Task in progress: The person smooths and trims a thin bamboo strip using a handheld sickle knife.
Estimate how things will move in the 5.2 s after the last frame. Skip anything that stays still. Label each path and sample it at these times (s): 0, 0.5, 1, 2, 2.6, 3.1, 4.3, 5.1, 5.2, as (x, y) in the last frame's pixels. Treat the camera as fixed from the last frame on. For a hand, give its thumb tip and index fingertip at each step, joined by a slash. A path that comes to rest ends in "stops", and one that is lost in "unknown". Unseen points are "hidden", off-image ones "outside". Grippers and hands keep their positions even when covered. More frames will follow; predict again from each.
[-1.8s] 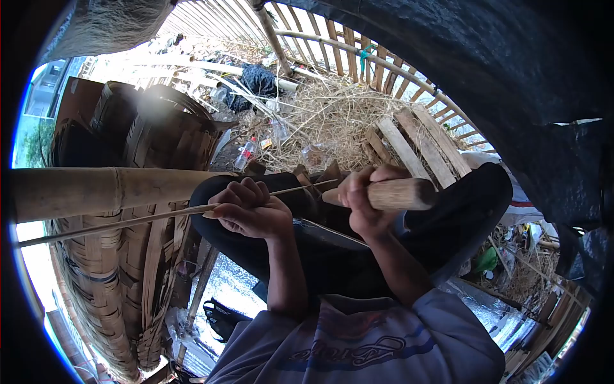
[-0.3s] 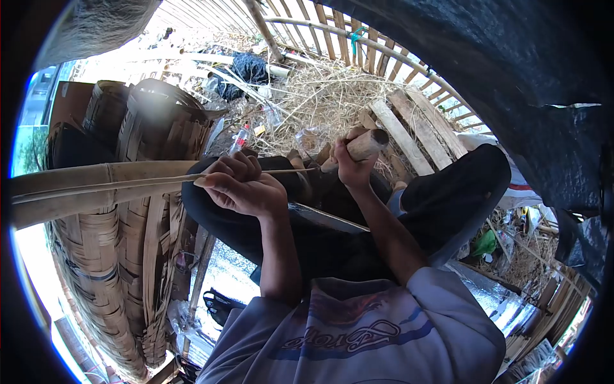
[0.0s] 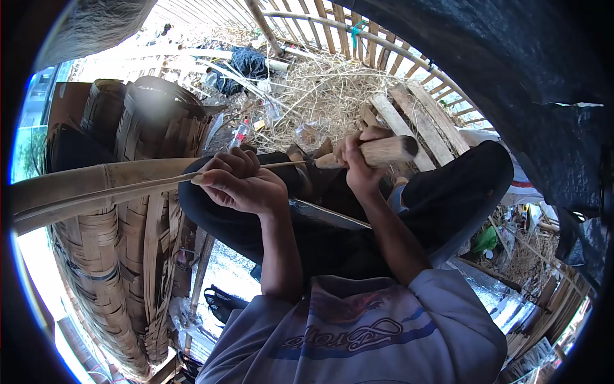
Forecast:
thin bamboo strip: (188, 177) (187, 174) (192, 167) (191, 181) (187, 173) (227, 145) (238, 54) (159, 83) (155, 87)
wooden-handled sickle knife: (357, 155) (352, 151) (352, 153) (360, 149) (357, 150) (365, 141) (299, 120) (304, 127) (321, 117)
left hand: (197, 182)/(231, 184) (197, 178)/(231, 180) (199, 171)/(232, 175) (198, 180)/(227, 179) (197, 174)/(226, 175) (256, 144)/(271, 151) (310, 132)/(306, 126) (184, 96)/(207, 90) (178, 96)/(200, 93)
right hand: (348, 143)/(367, 134) (347, 142)/(355, 142) (339, 148)/(343, 148) (356, 140)/(359, 141) (352, 143)/(355, 143) (369, 124)/(372, 126) (291, 128)/(295, 113) (291, 142)/(297, 134) (300, 138)/(306, 126)

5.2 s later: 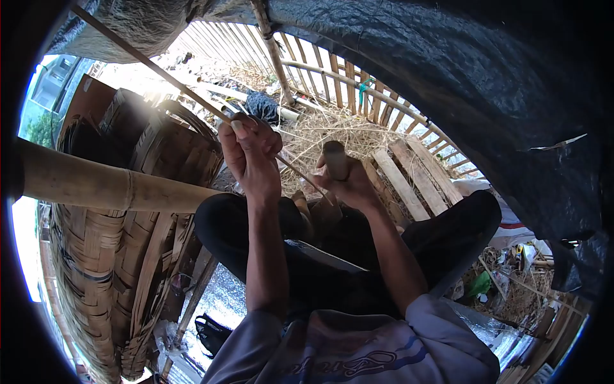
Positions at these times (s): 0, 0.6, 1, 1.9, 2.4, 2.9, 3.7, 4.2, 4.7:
thin bamboo strip: (217, 113) (208, 126) (203, 134) (210, 127) (211, 134) (211, 130) (203, 141) (205, 145) (206, 146)
wooden-handled sickle knife: (335, 165) (377, 164) (357, 167) (354, 165) (358, 181) (355, 196) (356, 197) (343, 212) (354, 210)
left hand: (236, 127)/(253, 129) (233, 134)/(250, 139) (219, 136)/(236, 142) (228, 132)/(242, 144) (225, 135)/(240, 144) (223, 135)/(239, 142) (215, 141)/(228, 150) (218, 142)/(228, 150) (218, 142)/(230, 159)
right hand: (316, 181)/(321, 172) (385, 133)/(411, 128) (351, 140)/(383, 138) (334, 149)/(352, 150) (356, 160)/(379, 157) (341, 189)/(348, 188) (344, 198)/(348, 196) (336, 197)/(341, 202) (370, 186)/(368, 194)

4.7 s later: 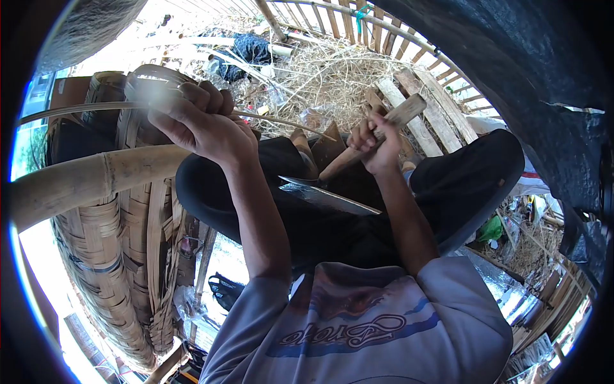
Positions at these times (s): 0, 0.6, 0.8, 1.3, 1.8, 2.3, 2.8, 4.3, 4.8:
thin bamboo strip: (149, 106) (149, 108) (148, 109) (149, 109) (169, 103) (168, 109) (166, 109) (159, 112) (168, 109)
wooden-handled sickle knife: (357, 149) (346, 149) (356, 147) (370, 141) (364, 129) (358, 133) (361, 127) (362, 134) (369, 135)
left hand: (161, 97)/(183, 111) (160, 102)/(184, 114) (159, 102)/(182, 114) (162, 100)/(183, 114) (186, 100)/(209, 109) (180, 103)/(206, 110) (178, 106)/(203, 112) (173, 105)/(190, 105) (179, 98)/(200, 105)
right hand: (374, 119)/(372, 128) (350, 125)/(351, 136) (370, 117)/(368, 126) (367, 115)/(368, 118) (364, 113)/(370, 117) (350, 121)/(355, 124) (360, 116)/(366, 117) (355, 127)/(359, 129) (362, 127)/(365, 129)

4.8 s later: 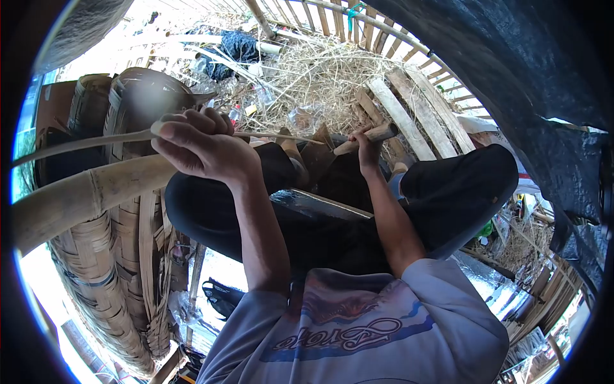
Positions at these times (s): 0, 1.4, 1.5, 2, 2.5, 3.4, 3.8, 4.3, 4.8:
thin bamboo strip: (152, 134) (133, 201) (125, 198) (216, 106) (250, 83) (290, 135) (301, 130) (273, 140) (295, 130)
wooden-handled sickle knife: (361, 140) (352, 157) (356, 155) (414, 151) (439, 136) (393, 179) (363, 150) (335, 175) (357, 151)
left hand: (163, 122)/(187, 128) (155, 203)/(166, 172) (145, 192)/(153, 154) (248, 125)/(244, 124) (262, 97)/(277, 89) (295, 145)/(307, 127) (306, 135)/(318, 144) (280, 139)/(290, 144) (299, 130)/(308, 139)
right hand: (354, 132)/(357, 134) (336, 154)/(342, 155) (343, 149)/(347, 150) (410, 149)/(419, 133) (443, 151)/(467, 135) (412, 206)/(436, 206) (368, 174)/(377, 177) (348, 192)/(353, 195) (363, 170)/(367, 171)

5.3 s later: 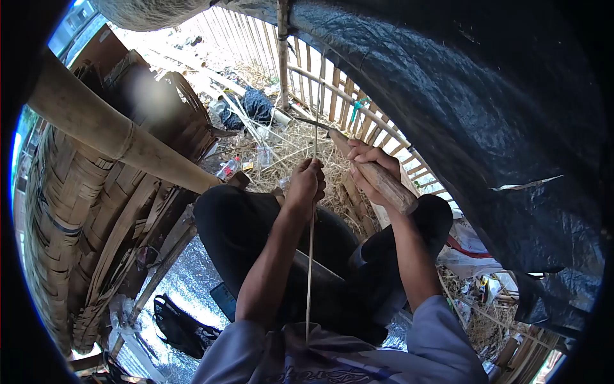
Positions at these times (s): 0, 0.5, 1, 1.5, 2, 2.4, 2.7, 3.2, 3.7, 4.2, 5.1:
thin bamboo strip: (315, 163) (293, 171) (293, 201) (300, 193) (299, 189) (301, 190) (300, 191) (296, 193) (297, 192) (302, 194) (303, 189)
wooden-handled sickle knife: (357, 159) (359, 164) (335, 197) (343, 174) (338, 178) (339, 172) (342, 181) (345, 164) (342, 175) (348, 171) (360, 164)
left hand: (317, 159)/(321, 165) (293, 171)/(301, 179) (295, 209)/(298, 216) (300, 206)/(302, 211) (298, 198)/(297, 203) (300, 198)/(300, 205) (298, 200)/(298, 206) (298, 200)/(299, 205) (296, 204)/(298, 207) (301, 206)/(305, 212) (303, 198)/(307, 205)
right hand: (355, 166)/(359, 162) (350, 169)/(355, 161) (335, 205)/(339, 199) (339, 182)/(342, 176) (337, 189)/(341, 183) (335, 180)/(338, 174) (338, 189)/(341, 182) (338, 171)/(343, 164) (336, 179)/(341, 174) (340, 176)/(344, 170) (352, 167)/(360, 163)

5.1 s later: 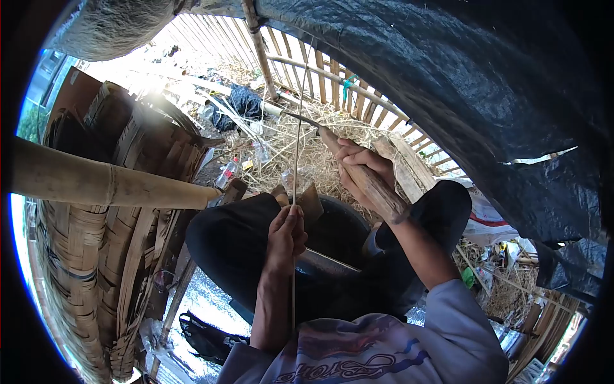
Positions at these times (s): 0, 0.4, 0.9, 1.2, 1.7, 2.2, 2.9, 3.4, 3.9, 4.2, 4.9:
wooden-handled sickle knife: (349, 163) (351, 159) (344, 187) (348, 181) (340, 169) (336, 169) (350, 154) (336, 190) (341, 162) (335, 186) (332, 190)
left hand: (295, 208)/(301, 214) (296, 207)/(303, 213) (286, 206)/(289, 213) (286, 206)/(288, 217) (293, 210)/(294, 222) (284, 205)/(286, 219) (293, 209)/(295, 223) (283, 206)/(288, 217) (290, 205)/(294, 218) (285, 208)/(289, 220) (282, 207)/(286, 219)
right hand: (342, 168)/(349, 163) (343, 168)/(348, 161) (345, 193)/(353, 189) (343, 188)/(350, 184) (336, 181)/(340, 179) (332, 180)/(334, 175) (342, 162)/(347, 154) (337, 202)/(341, 201) (337, 170)/(342, 165) (335, 187)/(338, 184) (331, 194)/(333, 193)

